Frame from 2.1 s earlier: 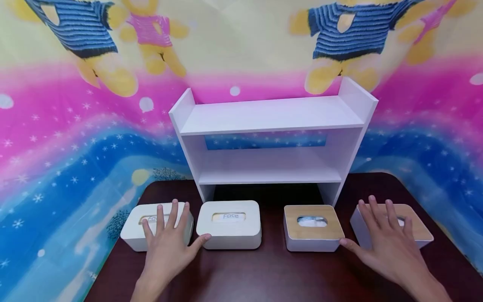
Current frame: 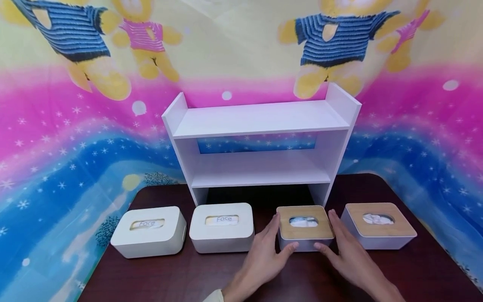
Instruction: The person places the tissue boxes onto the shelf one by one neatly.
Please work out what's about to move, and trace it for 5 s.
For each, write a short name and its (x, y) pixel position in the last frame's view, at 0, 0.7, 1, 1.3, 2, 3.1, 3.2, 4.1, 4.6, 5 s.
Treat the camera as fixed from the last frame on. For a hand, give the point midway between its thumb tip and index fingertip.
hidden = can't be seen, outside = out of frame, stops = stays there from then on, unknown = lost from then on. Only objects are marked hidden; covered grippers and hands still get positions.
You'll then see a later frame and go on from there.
white tissue box with wooden lid: (305, 228) (305, 228) (304, 228) (304, 228) (302, 216) (302, 190) (302, 188) (301, 168) (303, 163) (303, 161)
left hand: (290, 226) (287, 229) (287, 230) (287, 229) (283, 219) (280, 192) (280, 189) (279, 170) (283, 167) (284, 168)
right hand: (323, 225) (329, 230) (328, 231) (329, 230) (328, 217) (330, 189) (331, 186) (329, 165) stops

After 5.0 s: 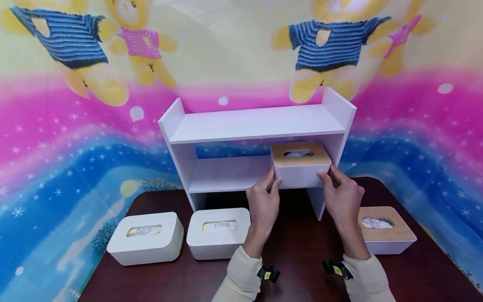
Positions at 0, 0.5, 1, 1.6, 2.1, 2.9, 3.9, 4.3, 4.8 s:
left hand: (280, 171) (281, 171) (269, 179) (243, 183) (223, 195) (205, 223) (197, 236) (197, 239) (197, 235)
right hand: (328, 166) (328, 166) (330, 172) (303, 185) (283, 196) (251, 223) (248, 232) (249, 232) (253, 226)

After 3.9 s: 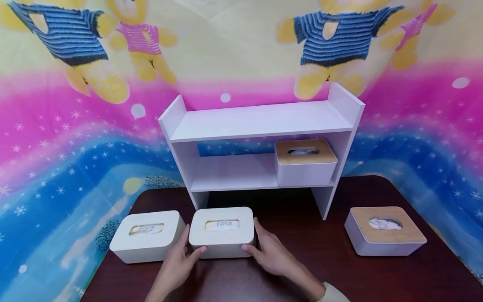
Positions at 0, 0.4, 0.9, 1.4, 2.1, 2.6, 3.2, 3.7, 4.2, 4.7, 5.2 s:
cream rounded tissue box: (222, 232) (222, 234) (224, 229) (225, 221) (226, 203) (226, 185) (227, 174) (225, 169) (226, 166) stops
left hand: (199, 235) (199, 238) (199, 234) (197, 223) (194, 204) (195, 187) (198, 175) (197, 171) (197, 167) (197, 165) (196, 180)
right hand: (251, 232) (252, 231) (256, 225) (259, 216) (262, 198) (263, 180) (261, 169) (254, 167) (253, 166) (254, 162) (257, 180)

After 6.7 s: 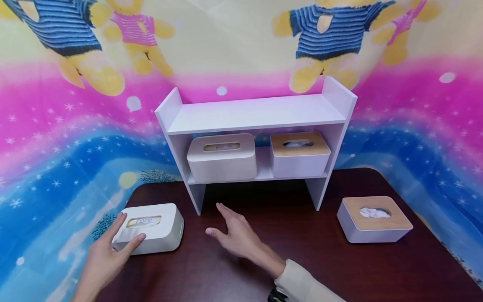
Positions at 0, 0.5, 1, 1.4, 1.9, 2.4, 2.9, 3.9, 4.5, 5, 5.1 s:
cream rounded tissue box: (147, 228) (147, 228) (147, 228) (157, 229) (168, 229) (177, 233) (196, 230) (228, 225) (233, 219) (230, 209) (229, 207)
left hand: (136, 223) (118, 226) (118, 234) (130, 234) (142, 238) (147, 241) (166, 237) (196, 230) (198, 223) (195, 209) (195, 207)
right hand: (213, 217) (201, 223) (189, 228) (181, 224) (193, 222) (203, 227) (224, 226) (257, 224) (264, 216) (265, 203) (265, 200)

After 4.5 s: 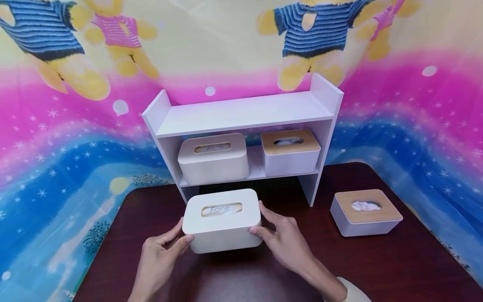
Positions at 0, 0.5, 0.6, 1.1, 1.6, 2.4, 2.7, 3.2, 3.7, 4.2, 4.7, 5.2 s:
cream rounded tissue box: (223, 220) (221, 209) (221, 207) (218, 191) (214, 177) (208, 150) (204, 138) (203, 114) (198, 100) stops
left hand: (191, 225) (187, 212) (186, 210) (180, 192) (175, 178) (163, 149) (158, 137) (157, 110) (159, 94) (165, 91) (164, 91) (165, 112)
right hand: (256, 215) (257, 203) (257, 199) (256, 182) (254, 167) (253, 137) (250, 126) (243, 99) (233, 85) (236, 81) (232, 84) (246, 114)

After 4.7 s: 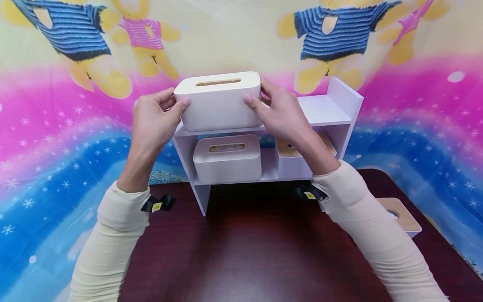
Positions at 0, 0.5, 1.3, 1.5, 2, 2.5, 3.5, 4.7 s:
white tissue box with wooden lid: (397, 215) (397, 215) (397, 215) (397, 215) (397, 215) (397, 215) (397, 215) (356, 228)
left hand: (184, 91) (186, 112) (237, 195) (251, 206) (274, 216) (294, 219) (346, 219) (355, 230)
right hand: (250, 85) (264, 115) (277, 198) (283, 207) (315, 210) (355, 207) (416, 217) (397, 231)

